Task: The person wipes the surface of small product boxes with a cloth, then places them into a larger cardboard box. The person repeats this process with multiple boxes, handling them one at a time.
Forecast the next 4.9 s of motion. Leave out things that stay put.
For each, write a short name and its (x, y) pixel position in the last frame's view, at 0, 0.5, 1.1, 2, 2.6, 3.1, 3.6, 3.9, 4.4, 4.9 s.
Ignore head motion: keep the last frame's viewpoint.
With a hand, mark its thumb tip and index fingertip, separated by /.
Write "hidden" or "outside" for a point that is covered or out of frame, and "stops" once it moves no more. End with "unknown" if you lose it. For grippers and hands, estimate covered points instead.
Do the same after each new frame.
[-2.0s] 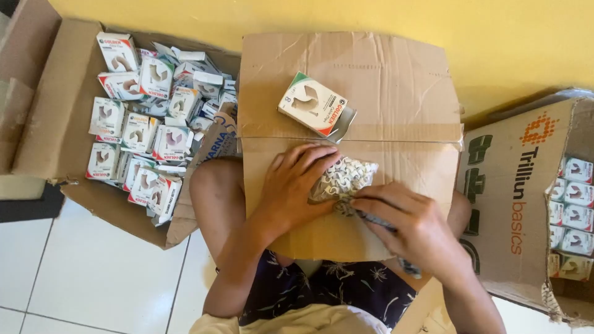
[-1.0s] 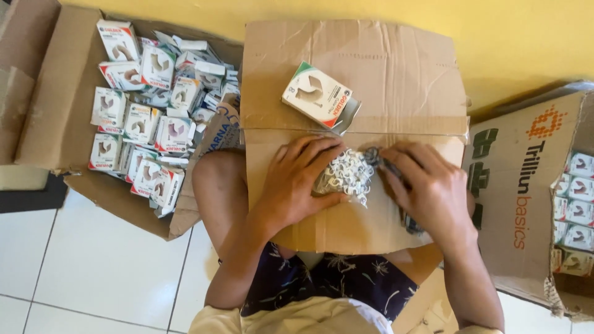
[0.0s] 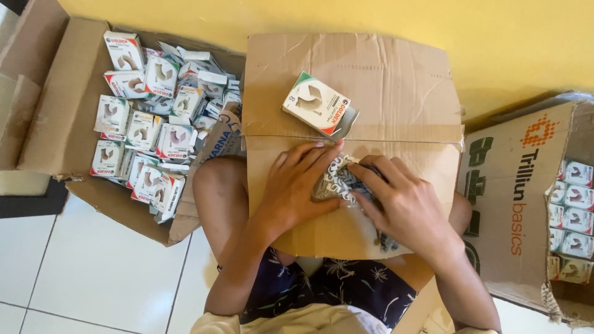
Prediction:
clear bag of white cable clips: (336, 181) (331, 180) (338, 183) (347, 178) (347, 179) (347, 175) (346, 179) (345, 175) (342, 178) (343, 180)
gray plaid cloth: (371, 206) (361, 210) (363, 194) (361, 216) (372, 217) (387, 217) (398, 192) (382, 214) (377, 203) (381, 191)
left hand: (338, 206)/(341, 146) (339, 207)/(329, 130) (339, 208)/(330, 132) (337, 206)/(334, 134) stops
right hand: (354, 192)/(353, 179) (352, 189)/(349, 179) (356, 166)/(351, 163) (358, 212)/(350, 207) (366, 221)/(365, 210) (373, 214)/(368, 201) (378, 178)/(378, 163) (362, 207)/(357, 196) (357, 189)/(360, 181) (365, 172)/(369, 165)

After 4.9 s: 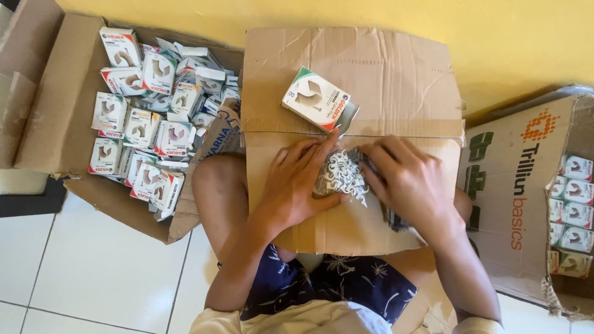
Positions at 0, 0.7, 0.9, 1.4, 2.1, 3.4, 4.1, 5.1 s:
clear bag of white cable clips: (342, 175) (344, 171) (337, 176) (341, 167) (333, 165) (335, 178) (340, 171) (344, 175)
gray plaid cloth: (381, 186) (350, 206) (369, 192) (353, 204) (350, 198) (364, 184) (365, 205) (385, 203)
right hand: (364, 166)/(368, 160) (344, 208)/(341, 199) (355, 181)/(357, 169) (334, 199)/(337, 185) (333, 195)/(326, 184) (340, 169)/(341, 158) (346, 200)/(344, 190) (372, 189)/(371, 182)

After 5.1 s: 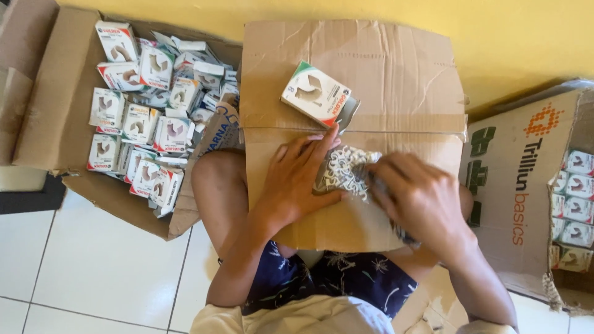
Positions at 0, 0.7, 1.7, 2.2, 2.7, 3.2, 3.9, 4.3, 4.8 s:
clear bag of white cable clips: (345, 172) (348, 169) (343, 172) (343, 171) (342, 172) (342, 173) (346, 166) (333, 175) (328, 171)
gray plaid cloth: (386, 199) (394, 196) (387, 191) (383, 192) (383, 181) (380, 179) (344, 200) (368, 189) (356, 191)
left hand: (342, 198)/(334, 126) (347, 198)/(335, 123) (344, 198)/(336, 124) (344, 198)/(336, 123) (341, 197)/(336, 125) (341, 198)/(338, 127) (326, 196)/(336, 127) (340, 199)/(336, 128) (338, 198)/(337, 126)
right hand: (373, 185)/(372, 178) (373, 190)/(373, 178) (367, 186)/(371, 175) (362, 188)/(365, 177) (365, 171)/(369, 159) (364, 166)/(363, 155) (343, 197)/(335, 192) (350, 186)/(346, 167) (338, 184)/(337, 177)

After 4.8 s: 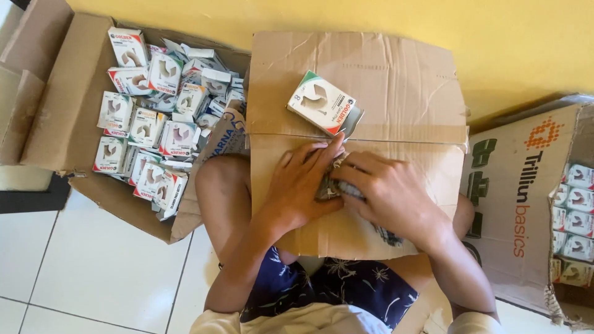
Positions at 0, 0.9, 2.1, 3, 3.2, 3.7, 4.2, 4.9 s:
clear bag of white cable clips: (331, 178) (341, 173) (360, 178) (362, 179) (342, 179) (356, 186) (359, 184) (354, 183)
gray plaid cloth: (358, 199) (365, 200) (354, 214) (374, 219) (369, 204) (381, 187) (389, 184) (396, 201)
left hand: (340, 205)/(341, 134) (333, 199)/(342, 140) (331, 204)/(344, 144) (342, 209)/(343, 141) (340, 209)/(340, 138) (338, 208)/(336, 140) (342, 207)/(338, 137) (345, 206)/(352, 171)
right hand: (341, 191)/(340, 184) (344, 194)/(345, 177) (346, 213)/(344, 206) (368, 224)/(367, 211) (351, 194)/(349, 179) (359, 169)/(359, 154) (369, 168)/(368, 157) (366, 195)/(367, 179)

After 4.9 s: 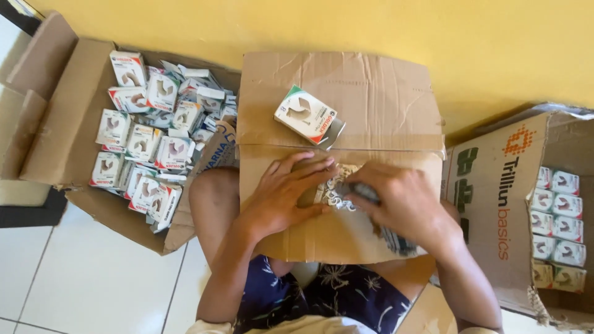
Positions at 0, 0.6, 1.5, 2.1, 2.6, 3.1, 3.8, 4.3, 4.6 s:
small white cable clip box: (307, 115) (307, 115) (307, 115) (307, 115) (307, 115) (307, 115) (307, 115) (311, 116) (319, 126)
clear bag of white cable clips: (336, 188) (341, 183) (345, 191) (343, 189) (346, 184) (346, 186) (344, 192) (350, 191) (362, 171)
gray plaid cloth: (375, 204) (363, 213) (373, 189) (375, 187) (396, 182) (394, 224) (394, 108) stops
left hand: (329, 210)/(335, 177) (330, 211)/(336, 179) (331, 212)/(337, 178) (330, 211)/(339, 174) (329, 210)/(338, 172) (334, 206)/(338, 168) (329, 216)/(330, 174) (317, 155)/(314, 88) (334, 161)/(322, 102)
right hand: (348, 200)/(348, 184) (351, 210)/(351, 200) (362, 172)/(363, 168) (363, 186)/(364, 169) (378, 168)/(375, 154) (381, 213)/(369, 200) (355, 153)/(368, 137) (339, 207)/(346, 180) (360, 189)/(367, 164)

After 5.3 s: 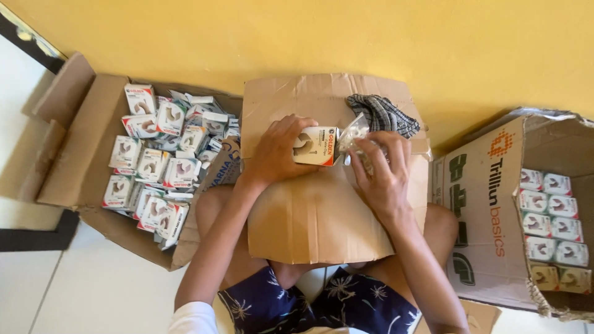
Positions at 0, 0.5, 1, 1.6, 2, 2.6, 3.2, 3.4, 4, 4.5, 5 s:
small white cable clip box: (314, 146) (317, 153) (318, 154) (317, 155) (317, 153) (316, 148) (315, 146) (318, 145) (315, 147) (303, 145) (300, 145)
clear bag of white cable clips: (355, 139) (360, 157) (352, 166) (352, 159) (348, 155) (340, 148) hidden hidden hidden hidden hidden
left hand: (325, 167)/(316, 125) (328, 173)/(321, 131) (328, 173)/(322, 133) (327, 175)/(323, 134) (325, 173)/(320, 133) (325, 166)/(318, 127) (327, 171)/(317, 125) (328, 170)/(317, 123) (325, 173)/(318, 122) (320, 174)/(305, 122) (316, 174)/(299, 122)
right hand: (353, 148)/(357, 141) (356, 166)/(368, 138) (346, 171)/(344, 151) (343, 158)/(353, 145) (341, 154)/(361, 144) (361, 154)/(360, 126) (360, 151)/(358, 136) (333, 166)/(345, 126) (320, 163)/(337, 129) (306, 162)/(313, 125) (303, 164)/(302, 138)

